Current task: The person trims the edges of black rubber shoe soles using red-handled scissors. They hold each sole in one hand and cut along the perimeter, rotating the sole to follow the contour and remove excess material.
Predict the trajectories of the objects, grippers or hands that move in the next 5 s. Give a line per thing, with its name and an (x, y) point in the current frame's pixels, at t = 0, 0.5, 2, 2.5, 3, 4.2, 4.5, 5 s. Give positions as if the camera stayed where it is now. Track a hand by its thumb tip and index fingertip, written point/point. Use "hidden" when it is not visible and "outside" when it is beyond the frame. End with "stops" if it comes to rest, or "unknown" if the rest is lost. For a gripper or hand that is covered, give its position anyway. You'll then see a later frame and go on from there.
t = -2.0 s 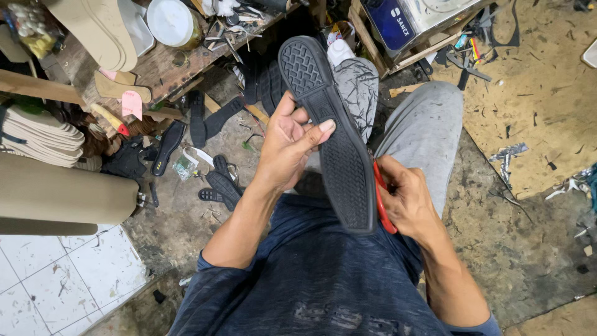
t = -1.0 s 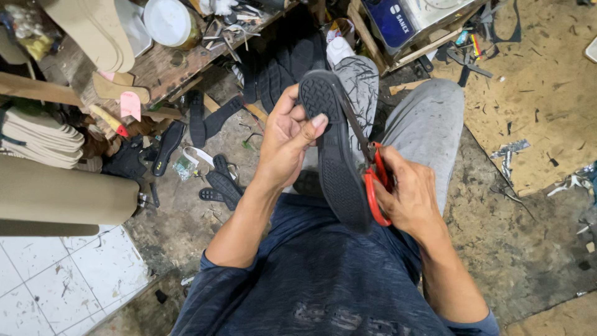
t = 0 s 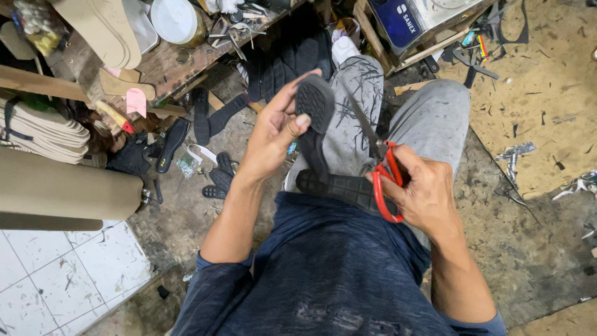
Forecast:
red-handled scissors: (380, 151) (383, 147) (402, 153) (380, 160) (411, 138) (363, 162) (365, 151) (373, 156)
black rubber sole with fine textured tread: (313, 126) (313, 141) (307, 123) (316, 131) (320, 119) (290, 86) (284, 87) (268, 66)
left hand: (314, 120)/(314, 76) (301, 116)/(321, 71) (306, 132)/(317, 119) (303, 138)/(316, 121) (313, 117)/(309, 79) (310, 108)/(305, 83) (321, 119)/(302, 81) (311, 117)/(283, 69)
right hand: (372, 175)/(391, 165) (378, 170)/(391, 166) (391, 180)/(413, 164) (383, 189)/(409, 166) (399, 160)/(419, 156) (349, 193)/(370, 173) (344, 180)/(374, 156) (370, 185)/(386, 178)

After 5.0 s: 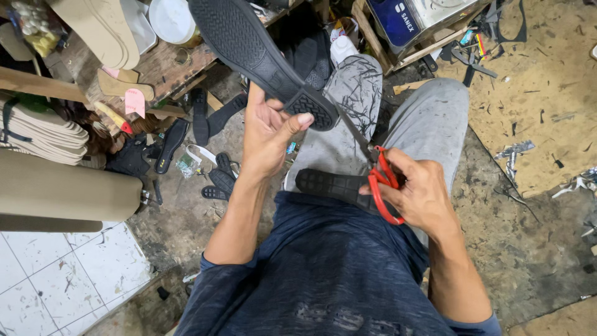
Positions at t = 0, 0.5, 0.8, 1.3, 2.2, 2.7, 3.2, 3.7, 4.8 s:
red-handled scissors: (372, 155) (377, 150) (379, 150) (386, 146) (397, 149) (406, 154) (405, 154) (406, 160) (404, 160)
black rubber sole with grid pattern: (340, 187) (339, 144) (336, 145) (331, 136) (295, 155) (290, 162) (292, 164) (289, 170) (351, 131)
left hand: (309, 117)/(281, 69) (342, 123)/(330, 96) (339, 124)/(335, 93) (338, 126)/(333, 99) (314, 148)/(329, 123) (311, 158)/(335, 138) (313, 167)/(340, 150) (312, 179)/(326, 175) (337, 104)/(329, 57)
right hand: (369, 184)/(385, 177) (353, 184)/(363, 169) (355, 177)/(364, 166) (370, 172)/(406, 160) (396, 180)/(432, 158) (415, 182)/(446, 155) (421, 181)/(448, 151) (433, 185)/(461, 157) (388, 176)/(371, 164)

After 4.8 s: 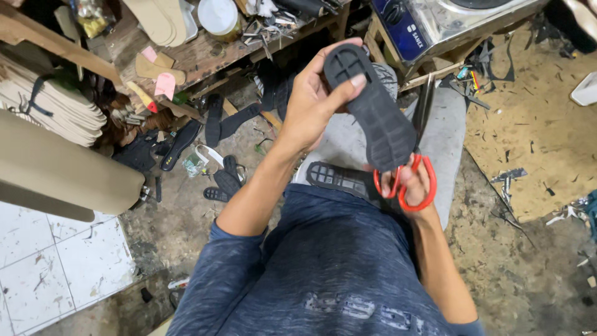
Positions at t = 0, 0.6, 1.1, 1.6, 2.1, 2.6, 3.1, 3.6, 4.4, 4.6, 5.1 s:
red-handled scissors: (413, 149) (468, 139) (479, 140) (485, 144) (464, 138) (403, 163) (401, 149) (412, 141) (405, 147) (406, 145) (400, 138)
black rubber sole with grid pattern: (371, 107) (355, 106) (351, 129) hidden hidden hidden hidden hidden hidden hidden hidden
black rubber sole with grid pattern: (350, 181) (350, 181) (350, 181) (350, 181) (365, 188) (335, 82) (340, 77) (337, 79) (318, 59) (322, 61) (336, 76)
left hand: (360, 84)/(356, 44) (264, 66)/(299, 53) (287, 105)/(302, 93) (316, 129)/(312, 108) (374, 203)/(380, 166) (330, 72)/(321, 55) (338, 70)/(322, 49) (344, 87)/(329, 62) (335, 78)/(316, 49) (338, 83)/(320, 51) (350, 99)/(333, 65)
right hand: (399, 163)/(382, 155) (469, 165)/(418, 157) (438, 156)/(447, 154) (455, 143)/(459, 141) (436, 138)/(439, 138) (390, 177)/(406, 175) (389, 173)/(421, 155) (387, 158)/(399, 149) (398, 172)/(434, 160) (397, 171)/(432, 158) (392, 166)/(426, 149)

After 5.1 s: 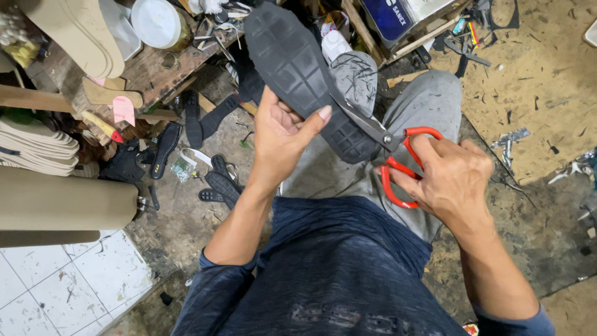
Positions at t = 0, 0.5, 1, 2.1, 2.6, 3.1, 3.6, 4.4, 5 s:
red-handled scissors: (388, 141) (383, 133) (384, 129) (373, 139) (374, 139) (376, 136) (387, 146) (382, 148) (398, 139)
black rubber sole with grid pattern: (308, 86) (305, 88) (310, 95) (315, 119) (318, 123) (319, 131) (303, 144) (300, 157) (299, 151)
left hand: (327, 112)/(303, 74) (331, 116)/(300, 80) (324, 113)/(299, 84) (320, 115)/(308, 90) (324, 117)/(314, 91) (328, 125)/(321, 93) (314, 141)/(324, 93) (316, 161)/(333, 128) (310, 155)/(330, 117)
right hand: (382, 173)/(417, 152) (377, 169)/(410, 147) (379, 161)/(407, 144) (362, 173)/(396, 152) (365, 171)/(397, 156) (366, 169)/(402, 154) (382, 179)/(414, 160) (387, 182)/(414, 155) (390, 171)/(421, 151)

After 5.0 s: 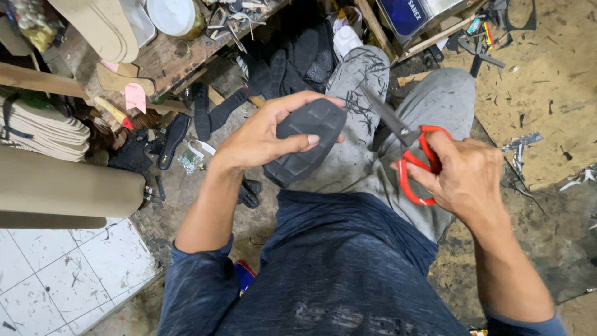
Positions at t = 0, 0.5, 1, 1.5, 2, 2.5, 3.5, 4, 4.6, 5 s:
red-handled scissors: (407, 135) (385, 145) (416, 139) (385, 142) (381, 131) (381, 150) (374, 150) (376, 150) stops
black rubber sole with grid pattern: (306, 142) (313, 131) (297, 18) (269, 79) (285, 92) (286, 76) (292, 83) (304, 90) (305, 89) (309, 98)
left hand: (317, 146)/(339, 108) (326, 125)/(331, 97) (271, 69)/(240, 34) (324, 108)/(266, 64) (327, 114)/(257, 69) (316, 110)/(279, 53) (322, 109)/(295, 56) (332, 121)/(312, 75) (334, 129)/(315, 78) (321, 112)/(312, 66)
right hand: (397, 168)/(430, 148) (375, 177)/(400, 160) (400, 156)/(412, 150) (366, 169)/(400, 144) (359, 162)/(399, 136) (366, 177)/(395, 158) (361, 178)/(387, 159) (361, 177)/(387, 157) (363, 177)/(388, 159) (369, 175)/(389, 165)

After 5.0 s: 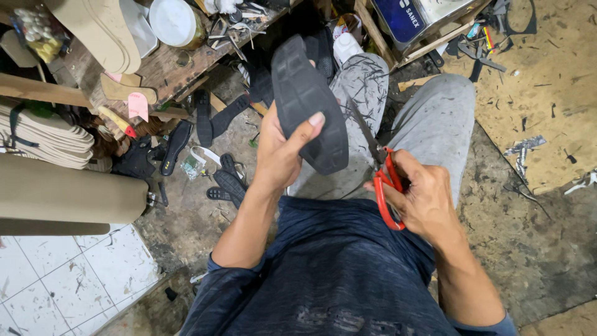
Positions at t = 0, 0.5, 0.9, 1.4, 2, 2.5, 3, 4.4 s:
red-handled scissors: (380, 155) (388, 155) (405, 147) (396, 161) (375, 158) (378, 152) (379, 142) (394, 158)
black rubber sole with grid pattern: (308, 105) (298, 94) (312, 97) (336, 113) (317, 106) (321, 125) (325, 135) (297, 163)
left hand: (320, 120)/(311, 74) (322, 113)/(302, 78) (303, 93)/(308, 67) (313, 115)/(326, 86) (310, 97)/(306, 81) (321, 114)/(319, 92) (329, 124)/(328, 100) (314, 159)/(333, 140)
right hand: (370, 181)/(390, 171) (377, 174)/(386, 170) (376, 168)/(380, 160) (370, 174)/(374, 164) (361, 179)/(386, 162) (363, 176)/(387, 159) (370, 172)/(400, 158) (403, 184)/(433, 163)

